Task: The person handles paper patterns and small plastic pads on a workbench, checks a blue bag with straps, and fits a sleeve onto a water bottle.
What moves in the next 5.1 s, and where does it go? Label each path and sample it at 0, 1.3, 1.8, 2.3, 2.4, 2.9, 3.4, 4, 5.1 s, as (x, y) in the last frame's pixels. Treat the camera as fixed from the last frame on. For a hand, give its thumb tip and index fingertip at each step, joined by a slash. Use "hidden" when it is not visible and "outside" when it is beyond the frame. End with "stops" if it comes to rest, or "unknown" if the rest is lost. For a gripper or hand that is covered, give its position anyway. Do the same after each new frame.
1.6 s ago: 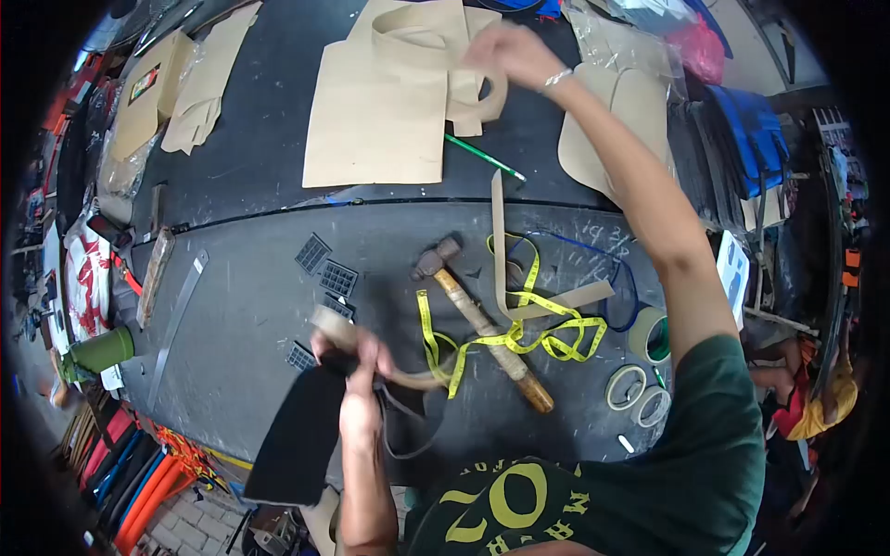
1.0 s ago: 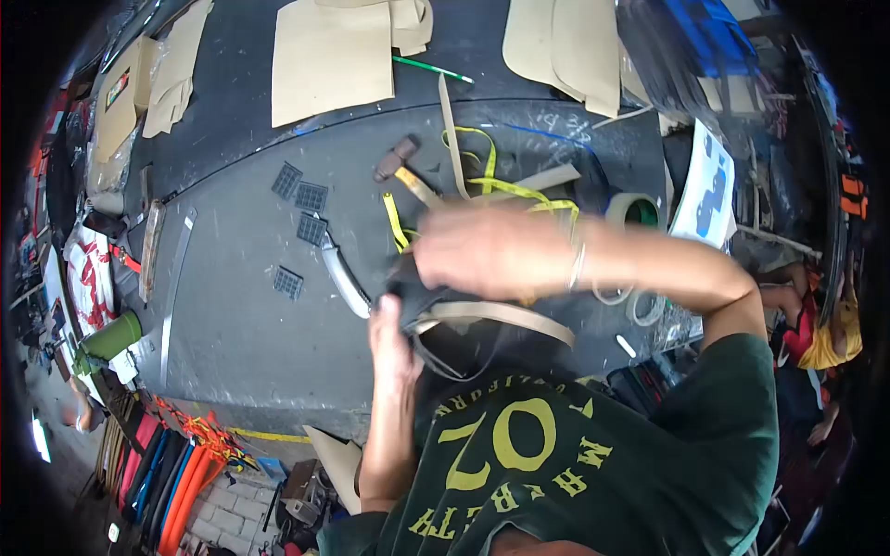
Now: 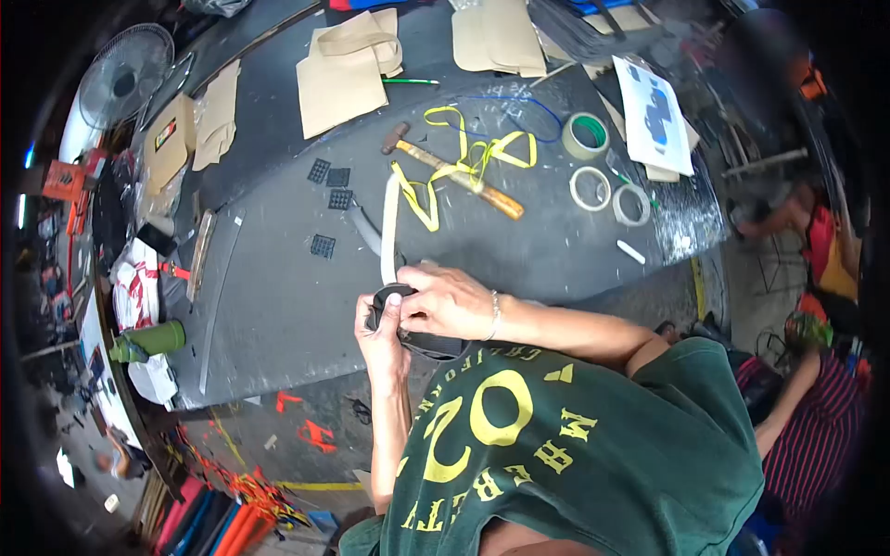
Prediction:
bunch of black fabric and brown paper scraps: (399, 306) (319, 273) (322, 236) (312, 308) (297, 311) (264, 172) (292, 178) (289, 227) (308, 431)
curved brown paper offcut: (364, 44) (364, 52) (352, 228) hidden hidden hidden hidden hidden hidden
brown paper sheet: (341, 92) (341, 92) (341, 92) (340, 84) (339, 84) (257, 173) (310, 170) (298, 227) hidden
brown paper sheet: (364, 24) (364, 24) (364, 24) (364, 24) (364, 24) (364, 24) (364, 24) (364, 24) (343, 53)
left hand: (393, 297)/(387, 295) (292, 268)/(292, 262) (338, 226)/(322, 214) (287, 295)/(286, 276) (250, 320)/(264, 285) (272, 165)/(276, 158) (313, 192)/(284, 167) (330, 231)/(273, 205) (298, 424)/(286, 425)
right hand: (408, 325)/(416, 314) (370, 88)/(363, 77) (346, 240)/(357, 210) (366, 78)/(386, 58) (368, 80)/(382, 59) (298, 190)/(290, 189) (287, 175)/(294, 161) (306, 192)/(289, 213) (370, 30)/(377, 24)

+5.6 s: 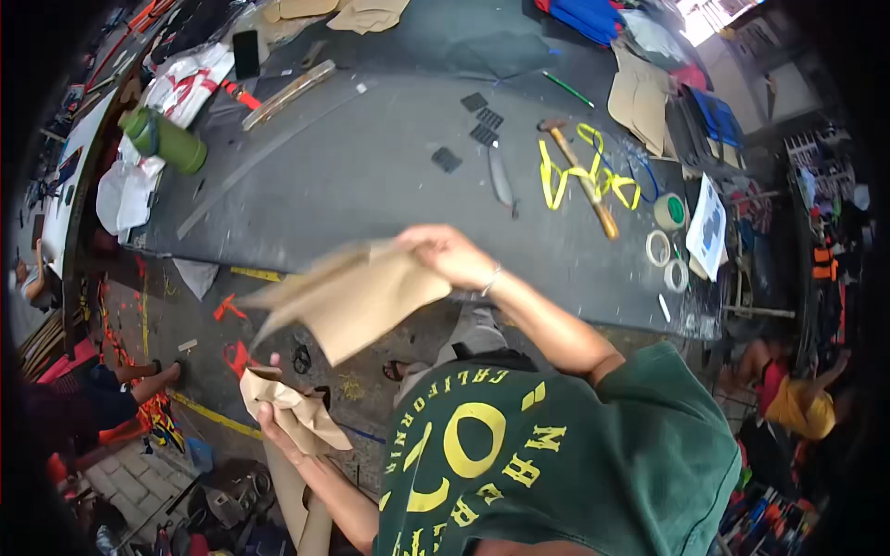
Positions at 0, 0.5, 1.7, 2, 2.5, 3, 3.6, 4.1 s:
bunch of black fabric and brown paper scraps: (292, 410) (271, 464) (147, 357) (110, 347) (95, 275) (134, 195) (147, 207) (147, 207)
brown paper sheet: (355, 295) (208, 439) hidden hidden hidden hidden hidden hidden
white woven sack: (196, 277) (196, 277) (196, 277) (196, 277) (196, 277) (196, 277) (175, 206) (190, 268)
left hand: (263, 403)/(257, 361) (239, 470)/(250, 439) (118, 353)/(120, 352) (88, 346)/(90, 342) (74, 269)/(80, 265) (103, 216)/(102, 221) (95, 226)/(102, 230) (97, 241)/(104, 238)
right hand: (420, 253)/(395, 246) (261, 467)/(249, 461) (116, 349)/(129, 350) (84, 344)/(95, 330) (76, 289)/(80, 260) (116, 200)/(120, 185) (106, 190)/(113, 185) (158, 339)/(172, 352)

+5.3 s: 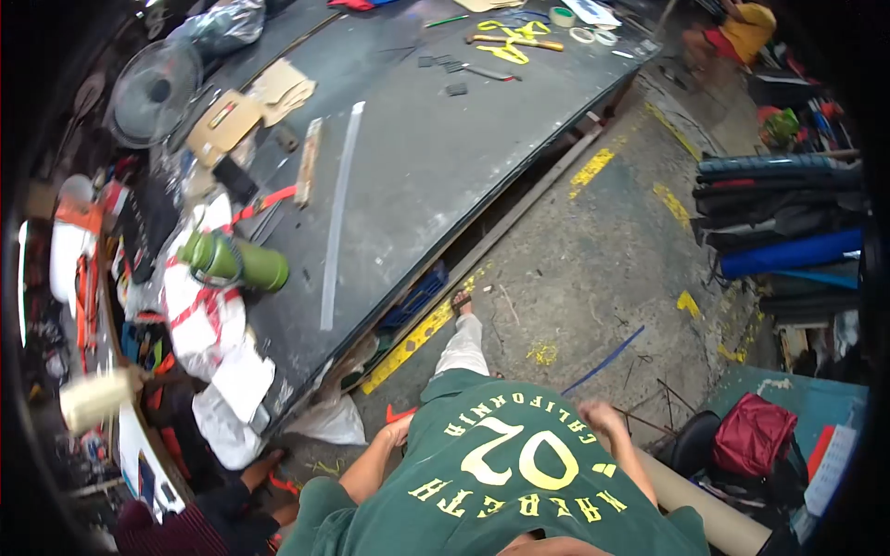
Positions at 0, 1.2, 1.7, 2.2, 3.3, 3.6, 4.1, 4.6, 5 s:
black plastic grid pad: (456, 89) (456, 89) (456, 89) (444, 79) (417, 71) (428, 77) (575, 55) stops
black plastic grid pad: (426, 61) (426, 61) (426, 61) (426, 61) (422, 64) (435, 69) (581, 53) (589, 52) (588, 52)
black plastic grid pad: (444, 58) (444, 58) (444, 58) (444, 58) (450, 67) (452, 69) (595, 47) (602, 51) (603, 50)
black plastic grid pad: (453, 67) (453, 67) (453, 67) (453, 67) (451, 69) (454, 69) (595, 46) (603, 51) (601, 51)
left hand: (425, 415)/(432, 417) (517, 282)/(522, 294) (475, 98)/(467, 84) (443, 70)/(440, 69) (433, 59)/(417, 62) (438, 60)/(424, 67) (586, 51)/(576, 49) (584, 47)/(573, 43) (577, 46)/(563, 40)
right hand: (584, 409)/(578, 413) (662, 284)/(662, 288) (537, 68)/(533, 67) (501, 64)/(492, 55) (457, 67)/(454, 63) (464, 67)/(458, 65) (592, 43)/(596, 42) (602, 43)/(600, 42) (604, 39)/(602, 40)

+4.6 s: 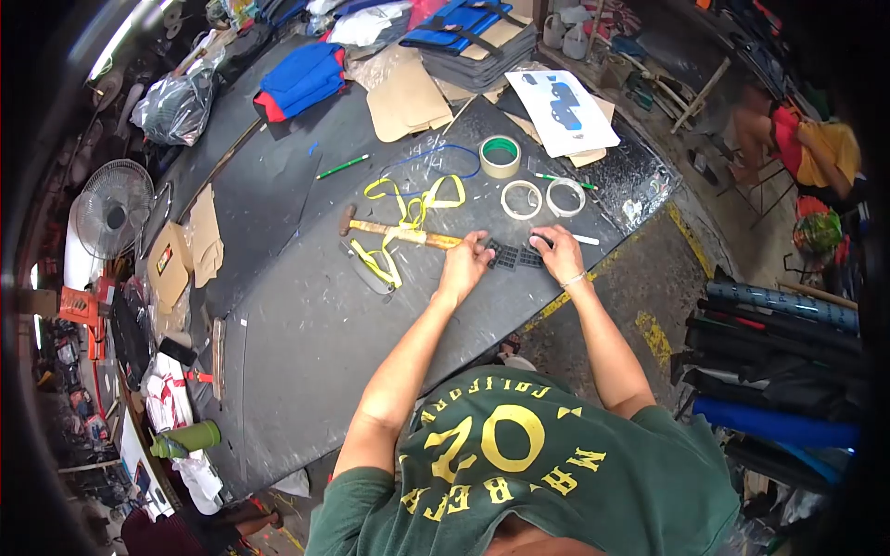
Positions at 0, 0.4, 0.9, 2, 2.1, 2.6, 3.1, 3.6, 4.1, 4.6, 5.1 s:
black plastic grid pad: (540, 243) (536, 245) (452, 297) (457, 334) (459, 336) (466, 315) (450, 313) (466, 306) (449, 326) (446, 309) (437, 320)
left hand: (495, 254)/(485, 239) (471, 269)/(455, 251) (439, 291)/(442, 277) (438, 323)/(436, 327) (440, 322)/(438, 326) (456, 314)/(454, 283) (437, 303)/(433, 292) (446, 326)/(441, 329) (452, 325)/(452, 310) (443, 319)/(433, 288) (444, 323)/(441, 291)
right hand: (534, 240)/(535, 232) (537, 236)/(537, 233) (463, 272)/(457, 276) (458, 316)/(457, 313) (459, 320)/(461, 317) (469, 312)/(456, 313) (455, 323)/(455, 305) (473, 308)/(478, 294) (504, 269)/(501, 285) (462, 307)/(461, 306) (464, 299)/(455, 302)

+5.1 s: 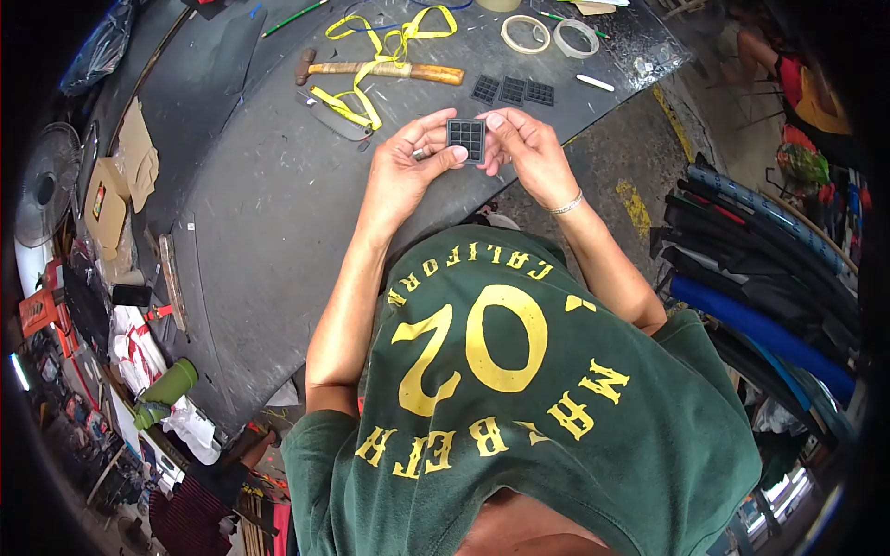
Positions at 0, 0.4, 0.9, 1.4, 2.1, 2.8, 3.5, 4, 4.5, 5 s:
black plastic grid pad: (485, 89) (485, 89) (485, 89) (476, 96) (462, 139) (436, 141) (473, 168) (457, 143) (467, 150) (476, 152)
black plastic grid pad: (466, 140) (471, 146) (558, 79) stops
left hand: (463, 152)/(453, 113) (461, 177)/(450, 155) (452, 187)/(446, 172) (456, 141)/(451, 126) (453, 137)/(453, 126) (423, 138)/(427, 129) (467, 165)/(466, 151) (457, 145)/(455, 126) (468, 151)/(468, 144) (470, 154)/(465, 146)
right hand: (492, 118)/(473, 126) (486, 148)/(484, 141) (545, 79)/(557, 59) (479, 108)/(492, 103) (466, 127)/(461, 112) (482, 176)/(478, 192) (476, 153)/(476, 150) (495, 165)/(489, 145) (489, 145)/(492, 140) (488, 138)/(491, 134)

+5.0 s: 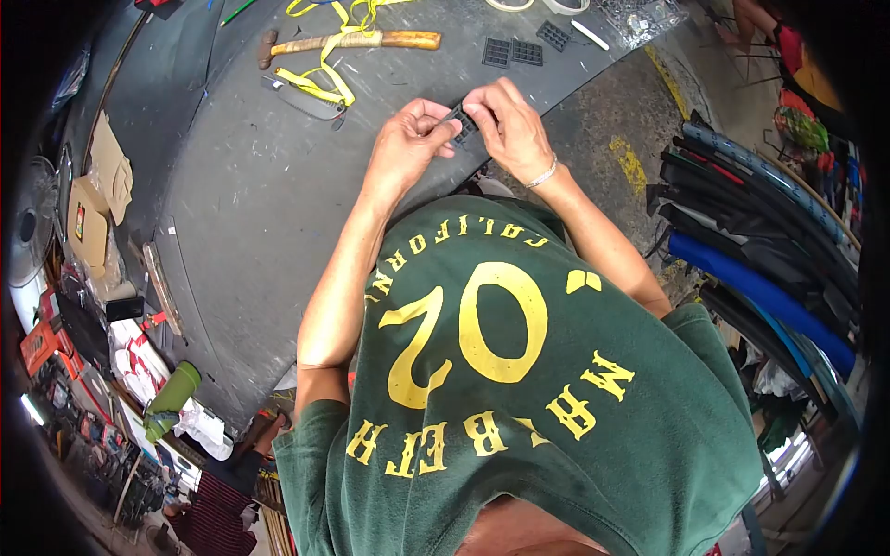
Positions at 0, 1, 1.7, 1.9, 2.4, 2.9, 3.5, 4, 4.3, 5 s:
black plastic grid pad: (460, 121) (442, 112) (474, 141) (473, 136) (471, 64) (475, 63) (480, 63) (480, 63) (480, 63) hidden
black plastic grid pad: (496, 53) (496, 53) (496, 53) (496, 53) (496, 53) (502, 45) (493, 26) (483, 33) stops
black plastic grid pad: (552, 35) (552, 35) (552, 35) (552, 35) (552, 35) (552, 35) (552, 35) (552, 35) (560, 40) (557, 57)
white marking chalk stick: (590, 35) (590, 35) (590, 35) (590, 35) (587, 36) (622, 18) stops
left hand: (454, 124)/(447, 115) (443, 113)/(435, 103) (475, 137)/(476, 124) (471, 135)/(471, 120) (485, 80)/(489, 57) (520, 59)/(503, 30) (490, 25)/(487, 24) (541, 45)/(548, 26) (571, 49)/(567, 25) (546, 37)/(563, 55)
right hand: (472, 105)/(475, 101) (503, 110)/(487, 121) (479, 126)/(479, 122) (484, 142)/(478, 145) (597, 45)/(600, 36) (619, 18)/(624, 11) (587, 43)/(591, 41) (615, 30)/(613, 30) (638, 47)/(650, 30) (575, 69)/(582, 43)

